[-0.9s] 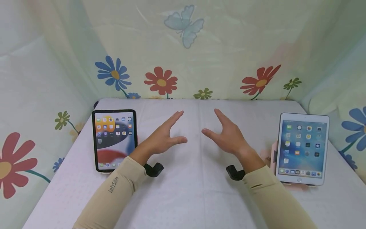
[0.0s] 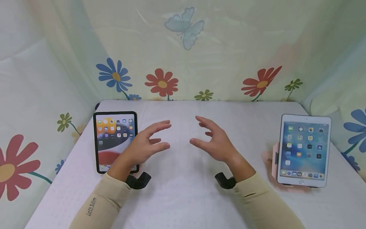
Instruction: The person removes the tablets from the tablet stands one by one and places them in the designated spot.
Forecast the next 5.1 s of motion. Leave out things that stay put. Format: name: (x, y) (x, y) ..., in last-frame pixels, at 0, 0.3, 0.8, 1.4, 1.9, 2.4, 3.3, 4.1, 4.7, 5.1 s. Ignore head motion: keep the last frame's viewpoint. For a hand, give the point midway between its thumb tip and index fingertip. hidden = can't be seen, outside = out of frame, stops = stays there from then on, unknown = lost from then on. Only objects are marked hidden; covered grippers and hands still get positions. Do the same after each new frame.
left hand: (179, 134) (168, 135) (145, 135) (116, 134) (97, 130) (98, 130) (110, 129) stops
right hand: (201, 129) (195, 131) (189, 130) (180, 131) (171, 130) (161, 132) (147, 135) (142, 133) (142, 131) (144, 129)

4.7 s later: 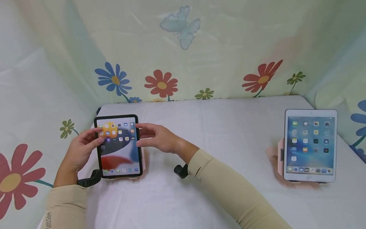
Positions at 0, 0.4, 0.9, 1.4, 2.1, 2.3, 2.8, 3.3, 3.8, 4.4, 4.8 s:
black-framed tablet: (118, 146) (119, 144) (124, 143) (133, 141) (151, 140) (155, 140) (162, 141) (168, 143) (175, 144) (181, 143) (183, 139)
left hand: (112, 133) (112, 131) (113, 130) (123, 127) (142, 126) (146, 126) (153, 127) (161, 128) (167, 128) (174, 126) (176, 123)
right hand: (143, 134) (145, 131) (150, 127) (159, 125) (176, 124) (180, 124) (187, 126) (195, 128) (201, 129) (207, 127) (208, 125)

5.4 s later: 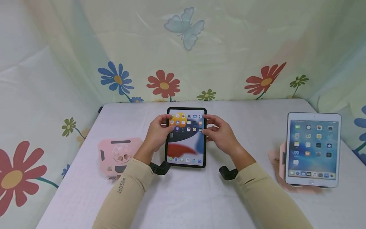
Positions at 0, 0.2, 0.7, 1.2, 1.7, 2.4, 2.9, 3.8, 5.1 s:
right hand: (211, 123) (211, 123) (210, 122) (209, 121) (210, 120) (209, 120) (208, 122) (205, 123) (203, 124)

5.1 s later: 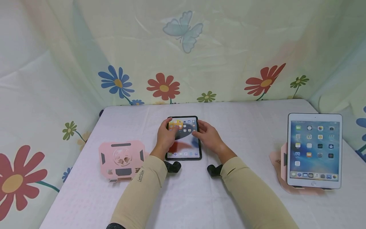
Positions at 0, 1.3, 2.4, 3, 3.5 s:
left hand: (183, 121) (182, 121) (202, 123) (218, 124) (232, 127)
right hand: (204, 126) (202, 128) (216, 115) (243, 113) (284, 117)

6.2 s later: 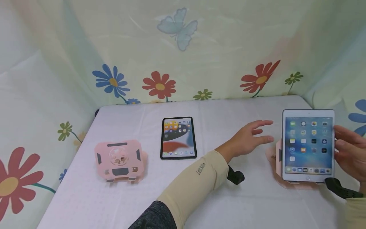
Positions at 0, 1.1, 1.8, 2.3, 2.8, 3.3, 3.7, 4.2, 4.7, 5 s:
white-framed tablet: (308, 146) (308, 146) (308, 146) (310, 146) (309, 142) (307, 137) (297, 138) (282, 134) (263, 128) (254, 125)
left hand: (281, 131) (298, 133) (299, 133) (300, 133) (298, 127) (294, 122) (284, 119) (269, 115) (252, 111) (243, 109)
right hand: (337, 132) (334, 133) (335, 131) (337, 132) (341, 128) (340, 125) (331, 124) (315, 120) (293, 116) (282, 112)

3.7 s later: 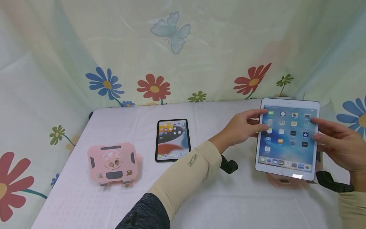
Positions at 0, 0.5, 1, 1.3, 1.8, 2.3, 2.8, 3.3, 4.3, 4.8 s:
white-framed tablet: (288, 138) (273, 135) (256, 129) (246, 127) (234, 125) (223, 125) (216, 127) (213, 128) (211, 136) (211, 138)
left hand: (276, 120) (261, 116) (245, 112) (236, 110) (223, 111) (212, 113) (207, 114) (204, 117) (204, 125) (204, 125)
right hand: (319, 125) (304, 121) (283, 117) (273, 113) (259, 111) (247, 111) (240, 113) (235, 114) (231, 123) (231, 124)

